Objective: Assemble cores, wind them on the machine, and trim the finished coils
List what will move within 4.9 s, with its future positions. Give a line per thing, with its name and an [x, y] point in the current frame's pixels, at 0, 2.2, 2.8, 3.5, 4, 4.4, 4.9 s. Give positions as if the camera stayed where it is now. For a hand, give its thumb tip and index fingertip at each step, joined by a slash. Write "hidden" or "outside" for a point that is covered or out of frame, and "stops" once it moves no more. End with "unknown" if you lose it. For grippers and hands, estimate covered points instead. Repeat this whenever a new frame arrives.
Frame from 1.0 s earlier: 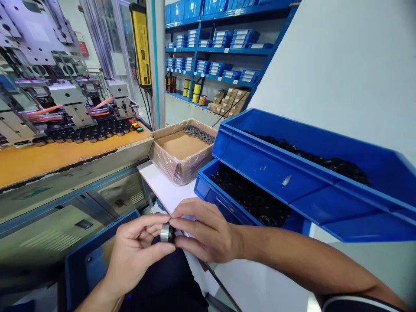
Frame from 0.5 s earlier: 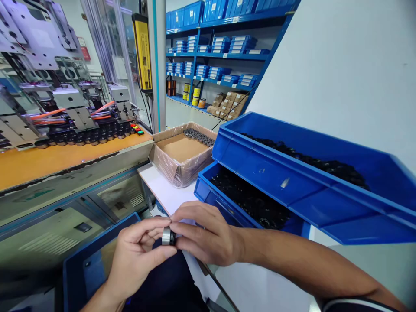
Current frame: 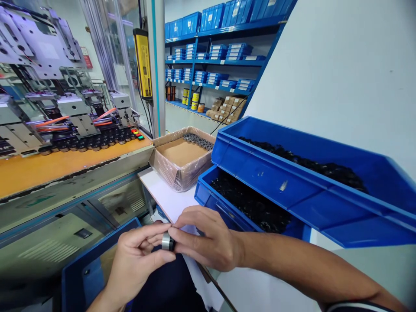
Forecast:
silver metal stator core: [166, 242] [150, 230] [175, 230] [175, 232] [182, 231] [179, 230] [183, 230]
left hand: [176, 257]/[170, 227] [159, 242]/[155, 221] [185, 246]/[180, 220] [184, 248]/[179, 220] [186, 240]/[184, 221] [182, 236]/[180, 223] [184, 237]/[182, 222]
right hand: [177, 246]/[172, 234] [261, 117]/[257, 135] [188, 226]/[180, 226] [187, 237]/[182, 231] [190, 234]/[184, 225] stops

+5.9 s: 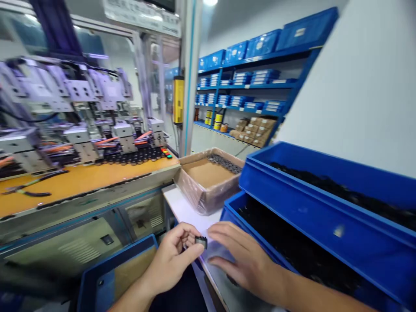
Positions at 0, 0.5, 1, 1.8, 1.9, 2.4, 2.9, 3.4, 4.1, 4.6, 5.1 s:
silver metal stator core: hidden hidden hidden hidden hidden [203, 189] [165, 240] [200, 247] [243, 195] [212, 227] [219, 251]
black plastic end cap: hidden hidden hidden hidden hidden hidden [234, 187] [211, 237] [224, 233] [233, 230] [227, 254]
left hand: [201, 243]/[200, 240] [107, 165]/[103, 163] [151, 158]/[148, 153] [214, 162]/[212, 159] [214, 162]/[212, 159] [205, 192]/[208, 185] [169, 251]/[167, 240] [205, 254]/[203, 237] [245, 191]/[244, 190] [217, 236]/[215, 223] [227, 266]/[225, 240]
right hand: [212, 254]/[208, 239] [248, 225]/[245, 234] [253, 230]/[254, 241] [256, 227]/[251, 232] [255, 228]/[251, 232] [245, 215]/[242, 222] [241, 193]/[238, 194] [220, 235]/[220, 237] [266, 195]/[263, 197] [235, 228]/[233, 227] [229, 251]/[226, 250]

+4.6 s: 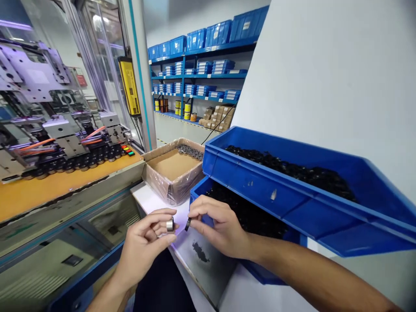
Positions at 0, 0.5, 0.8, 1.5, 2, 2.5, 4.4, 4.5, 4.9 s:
silver metal stator core: [170, 224] [175, 249] [174, 251] [173, 255] [171, 258] [171, 259] [132, 269] [133, 265] [142, 255]
black plastic end cap: [188, 224] [181, 251] [181, 252] [180, 258] [177, 261] [176, 263] hidden hidden hidden
left hand: [176, 233]/[173, 220] [183, 261]/[180, 237] [182, 264]/[178, 239] [182, 266]/[178, 240] [178, 271]/[173, 244] [179, 271]/[174, 243] [147, 287]/[136, 260] [144, 278]/[136, 254] [152, 266]/[146, 243]
right hand: [190, 221]/[187, 221] [184, 247]/[180, 247] [186, 257]/[178, 248] [184, 260]/[179, 250] [181, 265]/[176, 252] [181, 263]/[175, 256] unknown

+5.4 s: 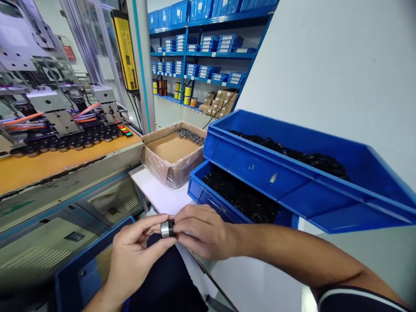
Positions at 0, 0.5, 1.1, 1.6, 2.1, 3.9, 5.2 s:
silver metal stator core: [165, 230] [164, 235] [169, 245] [170, 230] [170, 235] hidden hidden
black plastic end cap: [172, 228] [171, 237] [170, 238] [169, 224] [170, 228] hidden hidden
left hand: [174, 239]/[170, 216] [173, 246]/[167, 221] [172, 248]/[175, 235] [168, 231]/[168, 211] [170, 237]/[172, 228] [64, 149]/[61, 149] [192, 142]/[191, 139]
right hand: [176, 232]/[173, 233] [178, 237]/[171, 230] [178, 242]/[170, 239] [176, 234]/[172, 229] [176, 237]/[167, 233] [211, 194]/[212, 201] [212, 187]/[211, 196]

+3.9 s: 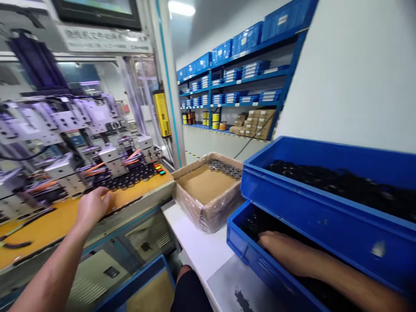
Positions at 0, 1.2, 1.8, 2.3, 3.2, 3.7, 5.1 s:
silver metal stator core: hidden [220, 179] [169, 305] outside outside outside outside
black plastic end cap: hidden hidden [199, 288] outside outside outside outside
left hand: [115, 190]/[113, 189] [226, 180]/[225, 175] outside/[174, 289] outside outside outside outside
right hand: [262, 253]/[265, 264] [261, 241]/[262, 255] [204, 284]/[198, 283] outside outside outside unknown

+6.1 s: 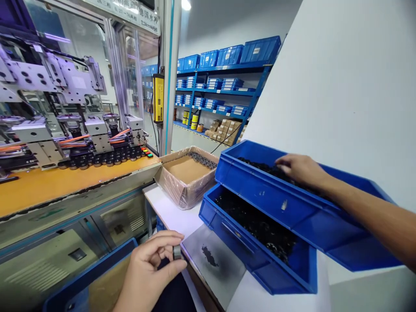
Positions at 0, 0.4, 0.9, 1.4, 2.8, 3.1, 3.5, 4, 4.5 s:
silver metal stator core: [177, 252] [181, 253] [186, 250] [186, 255] outside outside hidden hidden hidden
black plastic end cap: hidden [192, 251] [195, 249] [194, 256] outside outside hidden hidden hidden
left hand: [183, 261]/[182, 246] [191, 268]/[186, 241] [196, 264]/[191, 236] [195, 270]/[191, 241] outside outside [42, 271]/[60, 263] unknown
right hand: [288, 146]/[276, 150] [198, 246]/[190, 244] [202, 259]/[195, 239] [200, 257]/[194, 253] unknown

